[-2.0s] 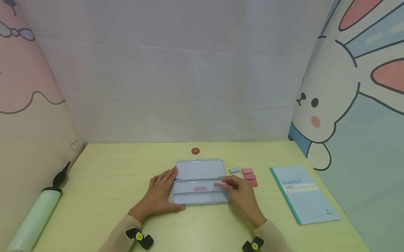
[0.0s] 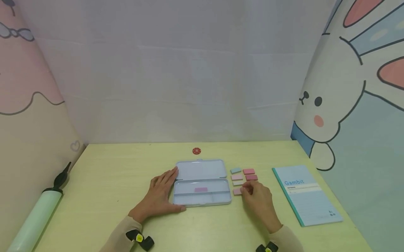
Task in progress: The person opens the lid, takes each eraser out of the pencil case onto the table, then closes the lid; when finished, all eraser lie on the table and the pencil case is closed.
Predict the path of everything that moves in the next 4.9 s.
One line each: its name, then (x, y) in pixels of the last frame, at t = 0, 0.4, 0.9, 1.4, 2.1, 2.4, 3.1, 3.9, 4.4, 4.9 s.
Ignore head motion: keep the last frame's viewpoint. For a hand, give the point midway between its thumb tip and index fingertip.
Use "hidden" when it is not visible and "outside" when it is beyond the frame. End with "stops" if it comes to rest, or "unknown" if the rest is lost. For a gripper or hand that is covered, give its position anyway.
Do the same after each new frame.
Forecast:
light purple eraser: (201, 190) (201, 190) (201, 190) (201, 190) (201, 190) (201, 190) (200, 190) (207, 187) (222, 187) (236, 189)
right hand: (242, 188) (242, 189) (241, 188) (234, 183) (211, 185) (206, 187) (202, 189) (207, 185) (222, 187) (236, 188)

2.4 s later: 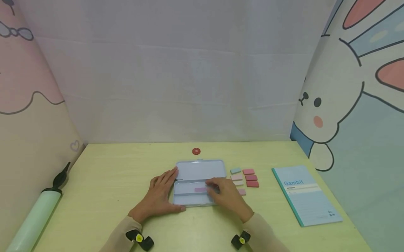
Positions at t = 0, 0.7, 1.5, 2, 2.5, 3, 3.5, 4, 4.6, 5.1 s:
light purple eraser: (201, 190) (200, 190) (207, 187) (222, 188) (236, 190) (251, 190) (254, 193) (254, 193) (252, 192) hidden
right hand: (206, 187) (202, 189) (207, 185) (222, 187) (236, 188) (252, 190) (255, 192) (254, 192) (254, 189) (246, 183)

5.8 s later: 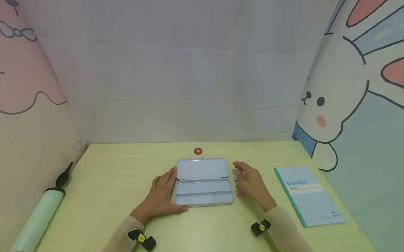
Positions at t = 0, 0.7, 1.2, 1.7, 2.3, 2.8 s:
pale blue pencil case with hinged lid: (204, 182) (204, 182) (204, 181) (203, 181) (203, 189) (203, 190)
right hand: (234, 168) (224, 161) (227, 158) (228, 153) (227, 165) (226, 179)

